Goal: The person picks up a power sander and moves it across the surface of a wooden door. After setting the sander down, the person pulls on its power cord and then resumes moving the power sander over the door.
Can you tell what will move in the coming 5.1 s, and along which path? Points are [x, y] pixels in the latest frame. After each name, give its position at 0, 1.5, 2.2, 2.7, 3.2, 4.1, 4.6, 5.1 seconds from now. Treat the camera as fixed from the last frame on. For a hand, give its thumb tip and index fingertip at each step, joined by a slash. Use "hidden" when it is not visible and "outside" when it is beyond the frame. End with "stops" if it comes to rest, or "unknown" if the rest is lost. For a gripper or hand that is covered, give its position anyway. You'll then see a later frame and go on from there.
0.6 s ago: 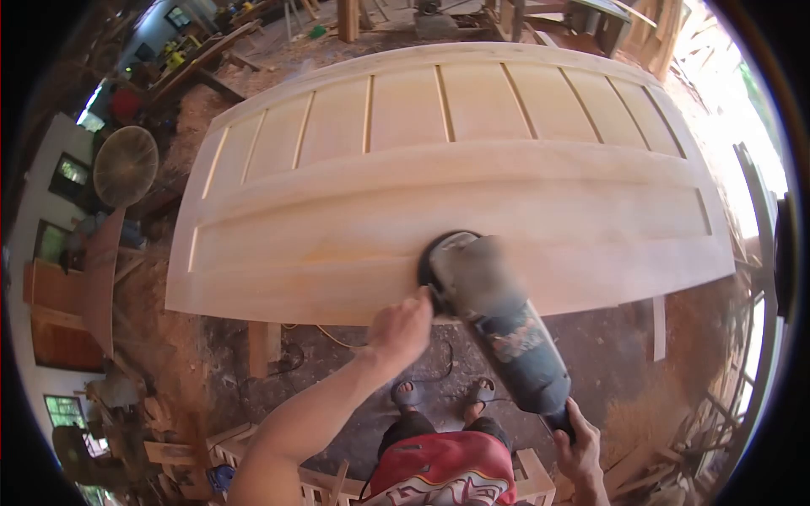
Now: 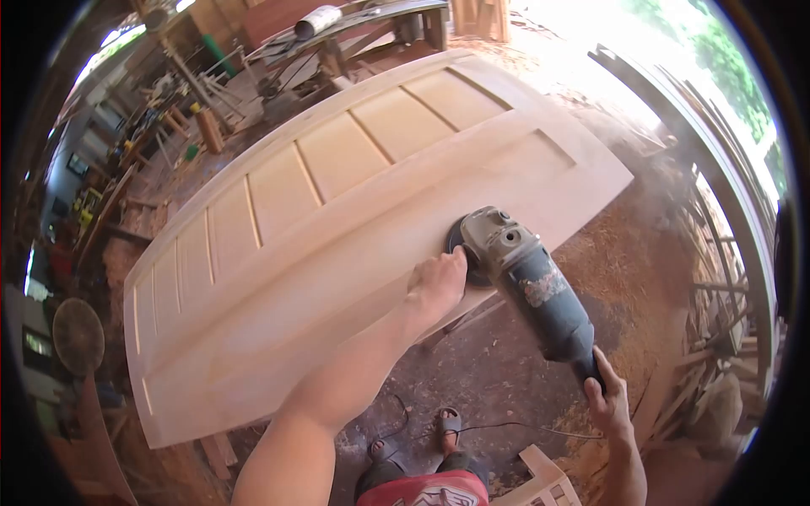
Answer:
gray-blue power sander: [532, 286] [280, 424] [252, 434] [244, 451] [218, 455] [230, 437] [188, 439] [164, 445]
left hand: [451, 269]/[451, 262] [247, 428]/[239, 417] [218, 431]/[218, 427] [211, 441]/[212, 436] [190, 448]/[190, 444] [200, 421]/[201, 416] [169, 432]/[169, 429] [152, 446]/[151, 443]
right hand: [592, 378]/[600, 348] [363, 496]/[349, 465] outside/[335, 486] outside outside outside/[302, 503] outside/[244, 493] [199, 504]/[203, 488]

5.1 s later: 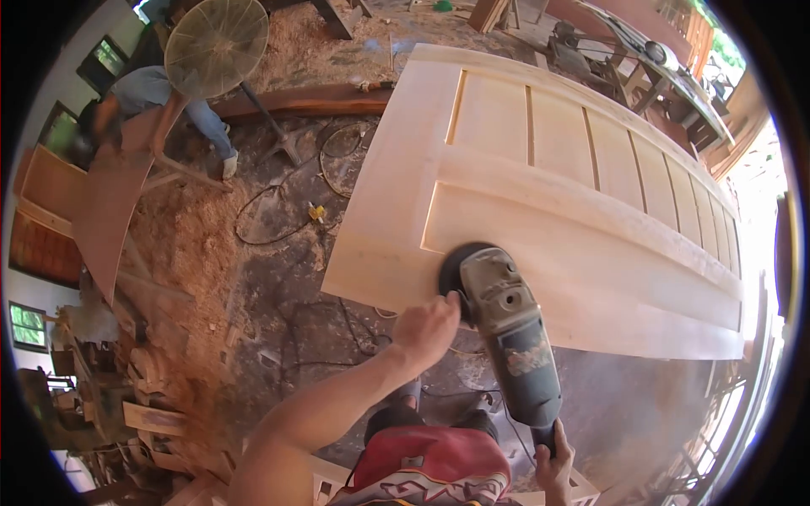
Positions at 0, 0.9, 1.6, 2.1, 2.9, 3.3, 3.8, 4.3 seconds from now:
gray-blue power sander: [514, 334] [537, 341] [647, 364] [642, 375] [387, 280] [444, 345] [444, 359] [534, 393]
left hand: [442, 313]/[441, 306] [473, 317]/[472, 312] [619, 326]/[618, 321] [618, 338]/[619, 332] [319, 268]/[319, 260] [373, 333]/[374, 325] [383, 341]/[380, 334] [478, 368]/[477, 363]
right hand: [537, 445]/[553, 419] [551, 451]/[568, 427] [628, 453]/[637, 436] [619, 463]/[625, 449] [451, 397]/[462, 361] [486, 462]/[504, 436] [482, 475]/[502, 449] [532, 494]/[551, 474]

